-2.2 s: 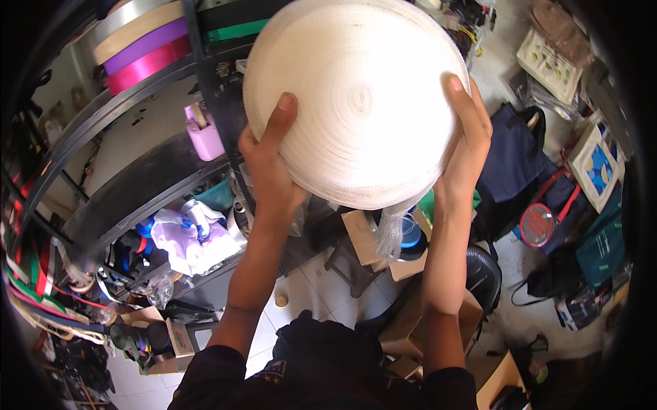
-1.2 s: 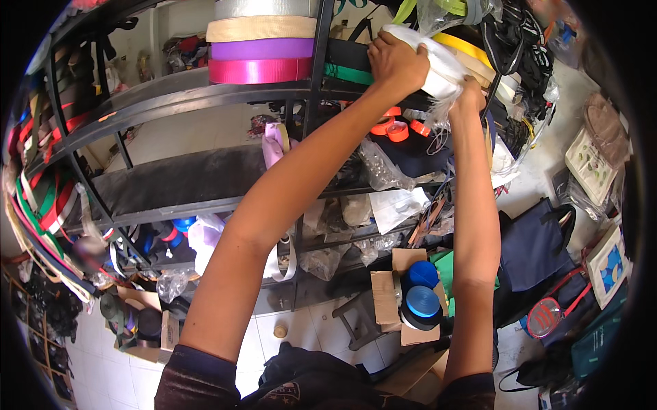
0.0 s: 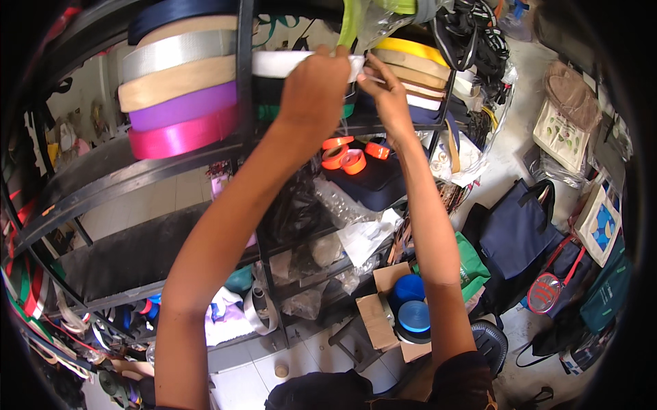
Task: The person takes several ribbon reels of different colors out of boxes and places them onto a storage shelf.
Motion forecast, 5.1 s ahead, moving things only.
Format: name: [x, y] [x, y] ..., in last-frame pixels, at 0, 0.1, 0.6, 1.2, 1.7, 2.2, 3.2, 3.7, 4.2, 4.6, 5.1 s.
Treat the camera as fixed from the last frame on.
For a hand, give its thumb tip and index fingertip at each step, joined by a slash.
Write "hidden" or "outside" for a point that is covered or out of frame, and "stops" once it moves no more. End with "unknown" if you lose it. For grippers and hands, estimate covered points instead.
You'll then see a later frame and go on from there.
white ribbon reel: [298, 65] [302, 64] [313, 68] [324, 58] [379, 71] [377, 57] [390, 26] [386, 34] [376, 37] [393, 29] [393, 29]
left hand: [332, 82]/[337, 62] [317, 71]/[324, 54] [307, 66]/[304, 50] [306, 62]/[303, 50] [316, 30]/[310, 38] [339, 24]/[338, 29] outside/[360, 1] [337, 19]/[334, 20] [332, 34]/[331, 33] [373, 7]/[376, 11] [361, 11]/[356, 17]
right hand: [358, 76]/[367, 58] [358, 69]/[367, 55] [341, 51]/[349, 65] [360, 29]/[350, 34] [407, 37]/[398, 45] [403, 30]/[395, 36] [419, 28]/[419, 35] [415, 35]/[419, 38] [412, 41]/[413, 37] [424, 38]/[425, 39] [413, 40]/[430, 42]

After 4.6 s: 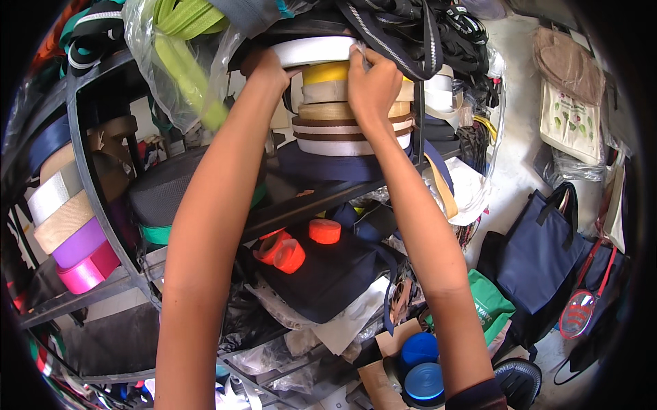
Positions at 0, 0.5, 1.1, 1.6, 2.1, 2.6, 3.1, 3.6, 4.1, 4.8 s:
white ribbon reel: [313, 51] [317, 51] [322, 47] [295, 59] [183, 124] [151, 151] [142, 168] [144, 175] [179, 157] [195, 146]
left hand: [279, 33]/[292, 36] [275, 43]/[278, 52] [271, 38]/[279, 46] [237, 40]/[238, 39] [185, 134]/[150, 133] [210, 151]/[188, 122] [185, 176]/[174, 126] [178, 188]/[172, 139] [146, 186]/[147, 158] [163, 178]/[147, 179]
right hand: [355, 48]/[361, 50] [338, 56]/[368, 52] [332, 63]/[365, 46] [307, 79]/[327, 46] [239, 140]/[259, 101] [230, 150]/[242, 108] [198, 162]/[194, 122] [221, 219]/[210, 127] [239, 151]/[235, 118] [258, 94]/[261, 98]

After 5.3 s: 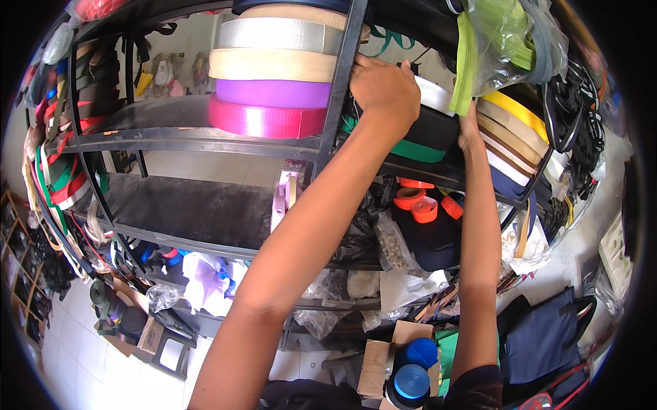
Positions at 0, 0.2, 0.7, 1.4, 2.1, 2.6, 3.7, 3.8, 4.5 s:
left hand: [406, 64]/[370, 67] [414, 66]/[374, 70] [436, 88]/[389, 64] [379, 88]/[400, 67] [370, 396]/[373, 397] outside outside stops
right hand: [462, 86]/[447, 89] [459, 88]/[444, 91] [456, 89]/[446, 84] [468, 105]/[461, 103] outside outside outside outside outside

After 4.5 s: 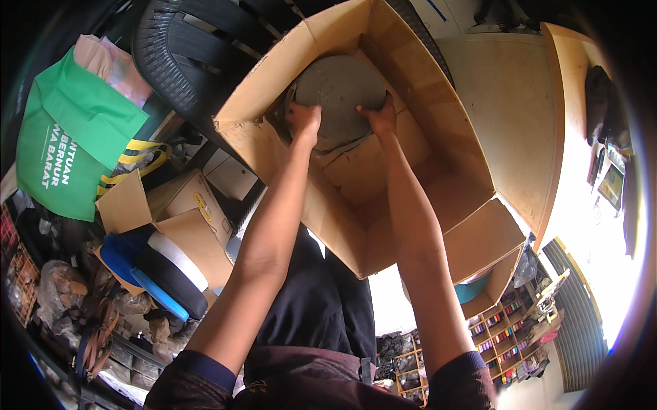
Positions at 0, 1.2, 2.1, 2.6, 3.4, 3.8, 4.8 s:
gray ribbon reel: [339, 100] outside hidden hidden hidden hidden hidden
left hand: [321, 108]/[293, 106] outside unknown
right hand: [358, 107]/[385, 91] [506, 399]/[533, 369] unknown

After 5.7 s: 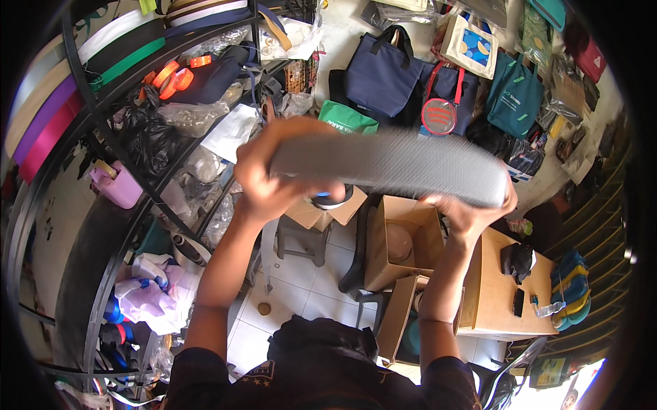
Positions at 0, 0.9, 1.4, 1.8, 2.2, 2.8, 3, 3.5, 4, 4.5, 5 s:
gray ribbon reel: [388, 166] [401, 118] [413, 93] [393, 131] [392, 124] [368, 165] [379, 154] [368, 163] [362, 157] [353, 163] [357, 173]
left hand: [344, 186]/[321, 129] [300, 68]/[315, 93] [330, 96]/[334, 91] [339, 91]/[340, 93] [340, 92]/[340, 93] [387, 125]/[369, 116] [376, 111]/[367, 103] [380, 127]/[359, 120] [360, 123]/[340, 118] [349, 125]/[333, 132] [370, 137]/[351, 127]
right hand: [428, 191]/[469, 151] [483, 117]/[489, 92] [483, 149]/[473, 131] [486, 104]/[485, 72] [455, 132]/[449, 119] [409, 153]/[418, 126] [437, 156]/[435, 143] [410, 152]/[436, 122] [423, 124]/[412, 123] [429, 157]/[423, 137] [394, 175]/[403, 122]

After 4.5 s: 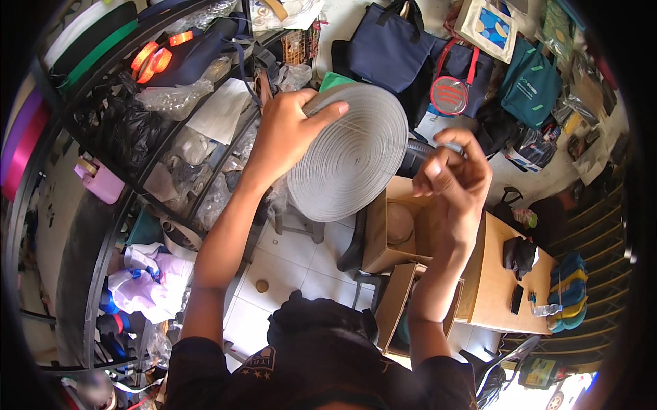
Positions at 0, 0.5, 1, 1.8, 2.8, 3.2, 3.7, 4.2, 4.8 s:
gray ribbon reel: [349, 154] [352, 167] [376, 140] [418, 122] [422, 116] [374, 224] [381, 227] [386, 209] [383, 181]
left hand: [345, 108]/[326, 114] [368, 126]/[347, 111] [409, 217]/[373, 137] [318, 262]/[313, 266] [363, 275]/[369, 283] [348, 184]/[345, 192] [356, 154]/[337, 177] [335, 190]/[337, 174] [338, 187]/[339, 183]
right hand: [442, 157]/[436, 129] [397, 172]/[413, 107] [416, 151]/[429, 139] [469, 140]/[472, 136] [489, 135]/[477, 129] [434, 209]/[432, 174] [428, 240]/[440, 199] [418, 223]/[442, 195] [426, 195]/[442, 182]

